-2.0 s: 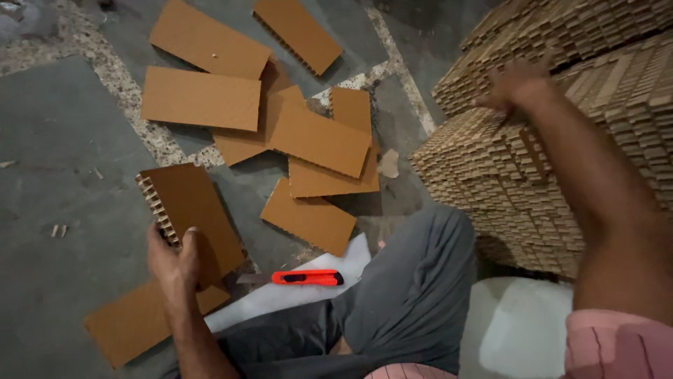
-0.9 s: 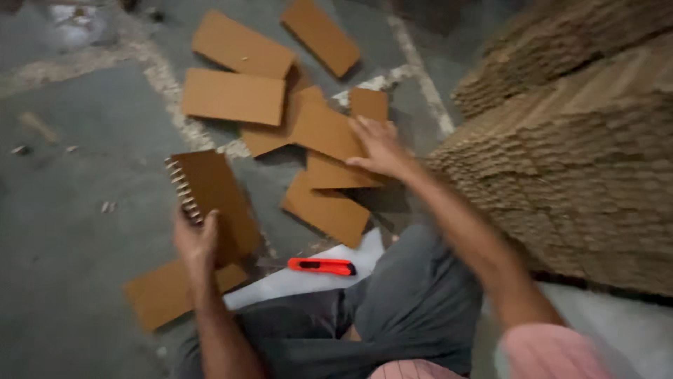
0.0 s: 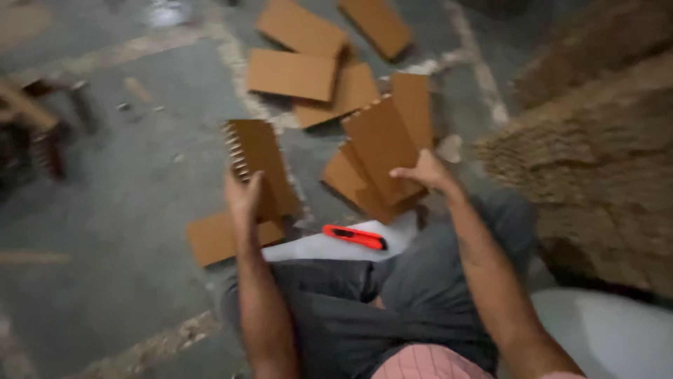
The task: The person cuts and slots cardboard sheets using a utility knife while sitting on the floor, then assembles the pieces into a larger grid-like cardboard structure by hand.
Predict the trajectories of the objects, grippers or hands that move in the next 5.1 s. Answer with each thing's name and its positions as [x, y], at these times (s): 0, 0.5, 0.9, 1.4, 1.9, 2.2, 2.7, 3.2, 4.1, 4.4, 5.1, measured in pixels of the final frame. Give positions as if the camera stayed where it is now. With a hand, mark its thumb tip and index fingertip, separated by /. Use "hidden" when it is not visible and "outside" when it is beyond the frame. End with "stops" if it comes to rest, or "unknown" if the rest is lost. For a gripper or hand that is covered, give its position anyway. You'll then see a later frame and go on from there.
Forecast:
bundle of honeycomb cardboard pieces: [261, 168] [265, 168] [275, 174] [251, 168] [246, 166] [245, 165] [244, 159] [246, 161] [274, 166] [277, 163] [260, 166]
small cardboard rectangle: [381, 147] [350, 205] hidden hidden hidden hidden hidden hidden hidden hidden hidden
small cardboard rectangle: [363, 177] [352, 193] hidden hidden hidden hidden hidden hidden hidden hidden hidden
small cardboard rectangle: [291, 75] [291, 75] [291, 75] [291, 75] [299, 101] [330, 122] [292, 26] [363, 78] [303, 147] hidden hidden
small cardboard rectangle: [342, 97] [342, 97] [342, 97] [342, 97] [342, 97] [315, 138] hidden hidden hidden hidden hidden
small cardboard rectangle: [301, 28] [301, 28] [301, 28] [301, 28] [301, 28] [301, 28] [301, 28] [350, 94] hidden hidden hidden
small cardboard rectangle: [414, 105] [414, 105] [414, 105] [414, 105] [414, 105] [414, 105] [414, 105] [414, 105] [414, 105] [414, 105] [401, 125]
left hand: [260, 173]/[238, 164] [262, 174]/[243, 166] [275, 179]/[248, 169] [287, 180]/[243, 149] [283, 177]/[235, 151] [281, 177]/[234, 149] [282, 173]/[236, 146] [283, 172]/[238, 143] [281, 160]/[235, 150] [304, 166]/[265, 135] [308, 171]/[269, 138]
right hand: [393, 178]/[396, 161] [367, 213]/[367, 164] [300, 179]/[307, 147] [309, 122]/[306, 111] [310, 100]/[314, 71] [345, 137]/[335, 95] [299, 49]/[317, 10] [355, 92]/[362, 86] [319, 151]/[328, 132] [329, 155]/[328, 149] [393, 133]/[430, 114]

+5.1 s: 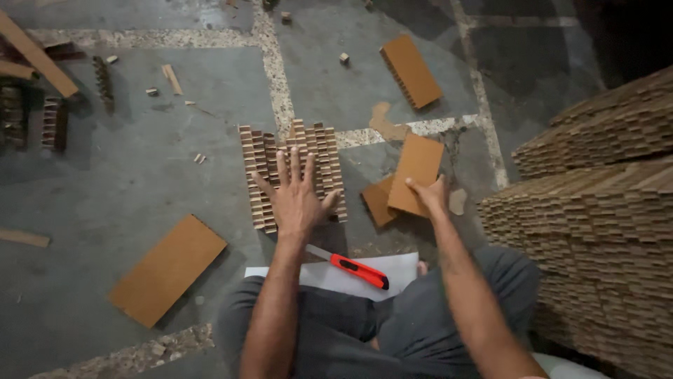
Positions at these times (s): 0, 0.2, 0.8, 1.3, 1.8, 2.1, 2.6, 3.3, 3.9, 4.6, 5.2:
bundle of honeycomb cardboard pieces: [293, 177] [291, 177] [292, 179] [289, 179] [292, 182] [314, 186] [346, 168] [347, 187] [339, 207] [349, 189] [333, 198]
small cardboard rectangle: [416, 175] [417, 175] [384, 129] [408, 70] [365, 140] [361, 185] hidden hidden hidden hidden hidden
small cardboard rectangle: [380, 200] [380, 200] [369, 153] hidden hidden hidden hidden hidden hidden hidden hidden
small cardboard rectangle: [411, 72] [411, 72] [411, 72] [393, 79] [372, 120] hidden hidden hidden hidden hidden hidden
left hand: [338, 194]/[309, 154] [337, 195]/[308, 154] [336, 196]/[306, 157] [331, 196]/[301, 160] [331, 198]/[301, 159] [287, 179]/[244, 159] [310, 203]/[270, 173] [307, 229]/[277, 193] [304, 220]/[289, 214] [308, 233]/[277, 200] [294, 206]/[278, 211]
right hand: [408, 180]/[444, 172] [414, 180]/[421, 180] [387, 146]/[415, 122] [405, 89]/[428, 65] [366, 160]/[393, 115] [368, 186]/[383, 162] [380, 198]/[394, 170] [368, 214]/[373, 207] [372, 216]/[370, 210] [369, 218]/[375, 203] [367, 209]/[367, 203]

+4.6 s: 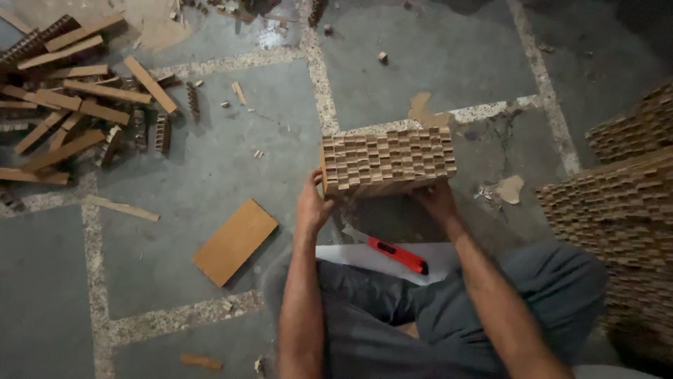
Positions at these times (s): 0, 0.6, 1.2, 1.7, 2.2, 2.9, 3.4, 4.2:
bundle of honeycomb cardboard pieces: [387, 161] [375, 171] [405, 124] [586, 100] [608, 121] [610, 116] [582, 109] hidden
red utility knife: [397, 255] [397, 255] [397, 255] [397, 255] [397, 255] [397, 255] [397, 255] [373, 229]
small cardboard rectangle: [234, 241] [234, 241] [234, 241] [234, 241] [234, 241] [234, 241] [234, 241] [232, 193]
left hand: [344, 198]/[319, 169] [334, 175]/[323, 181] [342, 155]/[345, 156] [491, 129]/[491, 135] [511, 134]/[500, 147] [512, 153]/[516, 127] [494, 143]/[495, 122] [244, 215]/[226, 208]
right hand: [412, 191]/[418, 176] [409, 182]/[413, 178] [437, 160]/[465, 123] [580, 114]/[628, 79] [576, 123]/[628, 95] [564, 125]/[613, 99] [538, 108]/[581, 76] [381, 234]/[370, 218]

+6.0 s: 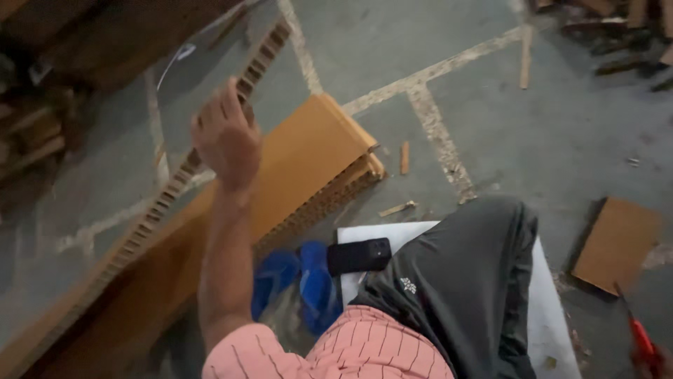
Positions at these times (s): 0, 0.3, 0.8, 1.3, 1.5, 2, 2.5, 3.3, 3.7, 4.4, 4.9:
red utility knife: hidden outside outside outside outside outside outside outside [638, 309] outside outside
long honeycomb cardboard strip: [158, 216] [295, 116] [468, 105] [479, 143] [471, 145] [498, 154] [527, 159] [537, 160] [536, 163] [519, 141] [534, 158]
left hand: [253, 97]/[235, 77] [472, 27]/outside outside outside [623, 226]/[649, 208] [665, 239]/outside outside outside outside [632, 194]/[639, 181] outside

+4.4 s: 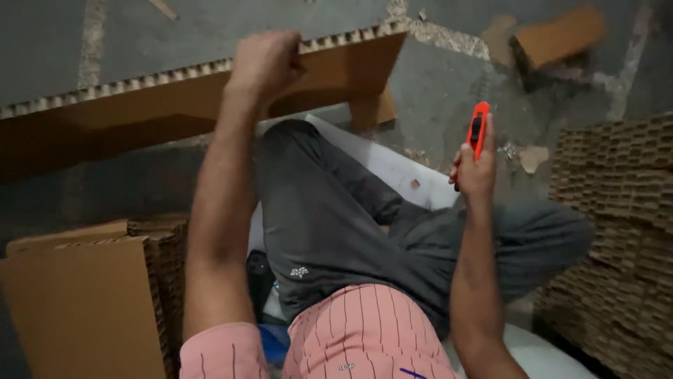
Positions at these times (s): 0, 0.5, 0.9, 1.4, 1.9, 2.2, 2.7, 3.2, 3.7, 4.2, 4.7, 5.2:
red utility knife: [475, 137] [411, 107] [406, 92] [387, 136] [462, 139] [410, 113] [405, 98] [384, 136] [458, 128] [406, 92] [406, 72] [387, 129]
long honeycomb cardboard strip: [200, 105] [226, 108] [228, 109] [197, 105] [196, 131] [207, 120] [216, 115] [207, 107] [183, 119] [214, 104] [228, 100] [210, 99]
small cardboard rectangle: hidden hidden hidden [425, 57] [453, 27] stops
left hand: [304, 70]/[296, 55] [357, 72]/[351, 56] [355, 74]/[351, 52] [353, 70]/[348, 51] [345, 90]/[343, 75] [363, 86]/[358, 61] [363, 83]/[358, 59] [356, 71]/[355, 48] [312, 72]/[305, 64] [364, 65]/[356, 43] [365, 60]/[360, 38] [354, 62]/[355, 36]
right hand: [466, 148]/[490, 115] [406, 135]/[422, 100] [401, 121]/[413, 84] [389, 153]/[390, 121] [447, 154]/[474, 123] [404, 139]/[422, 101] [398, 125]/[412, 86] [386, 155]/[385, 120] [445, 143]/[467, 109] [400, 119]/[415, 81] [399, 104]/[411, 62] [392, 144]/[389, 117]

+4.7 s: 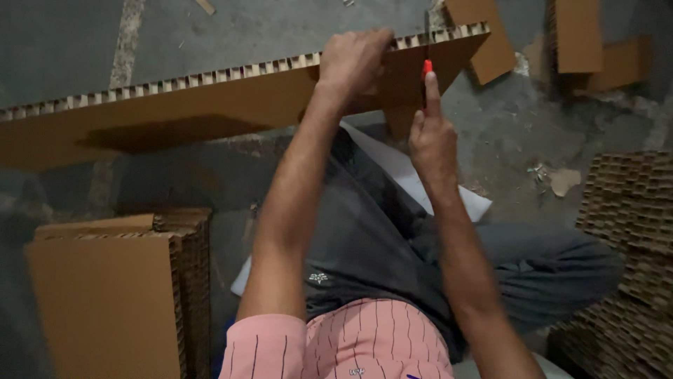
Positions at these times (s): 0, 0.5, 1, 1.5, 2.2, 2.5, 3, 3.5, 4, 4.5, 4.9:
red utility knife: [428, 80] [399, 134] [472, 137] [420, 101] [395, 128] [406, 134] [398, 144] [393, 128] [419, 130] [472, 131] [420, 92]
long honeycomb cardboard strip: [240, 102] [220, 100] [202, 121] [222, 106] [224, 91] [195, 103] [190, 106] [186, 106] [183, 97] [230, 91] [246, 87]
small cardboard rectangle: hidden hidden hidden hidden hidden [435, 49] [439, 81] [427, 59] [467, 85] [586, 127] [586, 127]
left hand: [384, 65]/[381, 43] [373, 67]/[375, 40] [360, 82]/[359, 63] [388, 73]/[383, 49] [381, 53]/[383, 31] [385, 56]/[381, 36] [352, 71]/[345, 63] [341, 68]/[335, 61] [298, 47]/[296, 35] [370, 66]/[367, 50] [384, 63]/[383, 42]
right hand: [418, 113]/[434, 70] [403, 149]/[402, 121] [455, 153]/[483, 121] [413, 129]/[428, 92] [397, 144]/[400, 116] [404, 141]/[401, 114] [404, 158]/[402, 145] [398, 149]/[398, 153] [419, 142]/[424, 125] [453, 148]/[482, 118] [414, 121]/[429, 82]

